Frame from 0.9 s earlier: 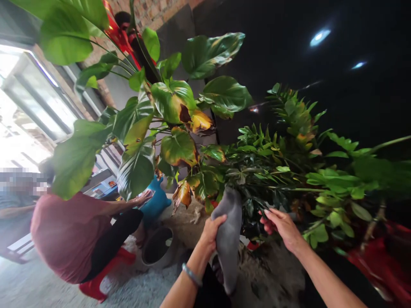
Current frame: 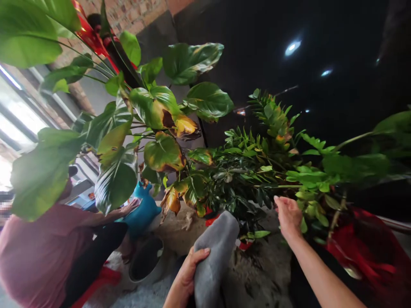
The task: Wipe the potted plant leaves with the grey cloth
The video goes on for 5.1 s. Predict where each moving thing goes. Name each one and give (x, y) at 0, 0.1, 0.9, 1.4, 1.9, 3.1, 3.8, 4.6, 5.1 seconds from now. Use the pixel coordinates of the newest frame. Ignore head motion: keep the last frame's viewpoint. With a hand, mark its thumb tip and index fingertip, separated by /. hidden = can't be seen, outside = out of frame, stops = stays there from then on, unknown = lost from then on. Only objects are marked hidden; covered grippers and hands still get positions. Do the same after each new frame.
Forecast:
grey cloth: (215, 257) (217, 254) (238, 196) (242, 206) (243, 216) (244, 185) (219, 187) (191, 189) (196, 215)
left hand: (211, 251)/(210, 246) (211, 249)/(209, 244) (237, 189)/(236, 185) (239, 198)/(240, 193) (244, 207)/(244, 201) (240, 189)/(239, 185) unknown
right hand: (269, 196)/(268, 199) (270, 195)/(271, 195) (266, 206)/(266, 210) (267, 207)/(268, 211) unknown

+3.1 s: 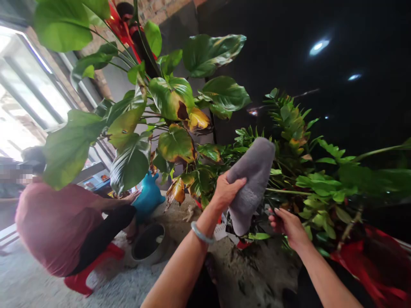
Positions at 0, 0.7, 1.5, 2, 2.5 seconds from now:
grey cloth: (250, 184) (225, 183) (198, 182) (200, 206) (230, 271)

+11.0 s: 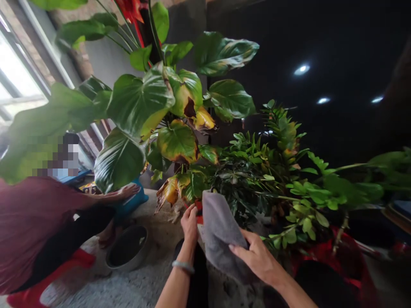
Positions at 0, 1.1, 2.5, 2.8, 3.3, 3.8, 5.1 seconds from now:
grey cloth: (223, 235) (242, 190) (253, 227) (249, 214) (250, 210) (245, 208) (223, 263)
left hand: (199, 204)/(200, 206) (247, 191)/(235, 185) (252, 225)/(252, 219) (251, 210)/(250, 204) (251, 206)/(251, 201) (246, 207)/(245, 203) (222, 264)/(220, 258)
right hand: (230, 246)/(221, 238) (263, 200)/(261, 202) (265, 214)/(269, 220) (264, 212)/(267, 216) (264, 212)/(267, 216) (263, 211)/(267, 216) (261, 213)/(263, 218)

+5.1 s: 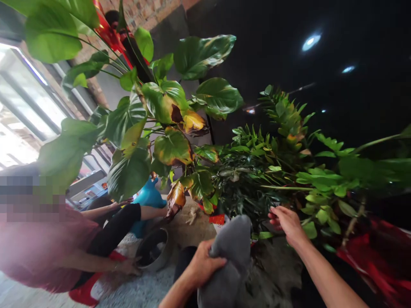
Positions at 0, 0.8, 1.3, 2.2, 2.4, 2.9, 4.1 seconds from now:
grey cloth: (228, 261) (207, 190) (217, 187) (257, 230) (246, 161) (255, 202) (231, 217)
left hand: (226, 261)/(225, 256) (208, 189)/(204, 186) (222, 196)/(215, 195) (250, 223)/(249, 220) (245, 170)/(239, 168) (249, 207)/(244, 204) (228, 222)/(230, 219)

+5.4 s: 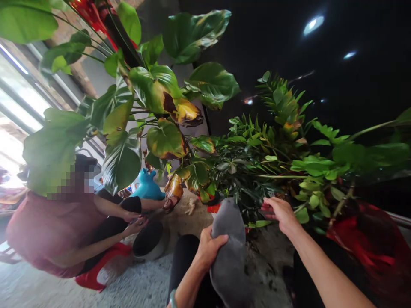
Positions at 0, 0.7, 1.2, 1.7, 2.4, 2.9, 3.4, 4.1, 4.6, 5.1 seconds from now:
grey cloth: (229, 252) (235, 239) (245, 226) (242, 231) (243, 183) (220, 198) (209, 216) (210, 189) (216, 200) (258, 200)
left hand: (229, 234)/(227, 231) (236, 233)/(231, 230) (237, 223)/(234, 222) (232, 232)/(234, 231) (235, 198)/(238, 194) (211, 205)/(211, 200) (206, 207)/(204, 203) (215, 194)/(211, 194) (216, 198)/(212, 200) (256, 209)/(252, 207)

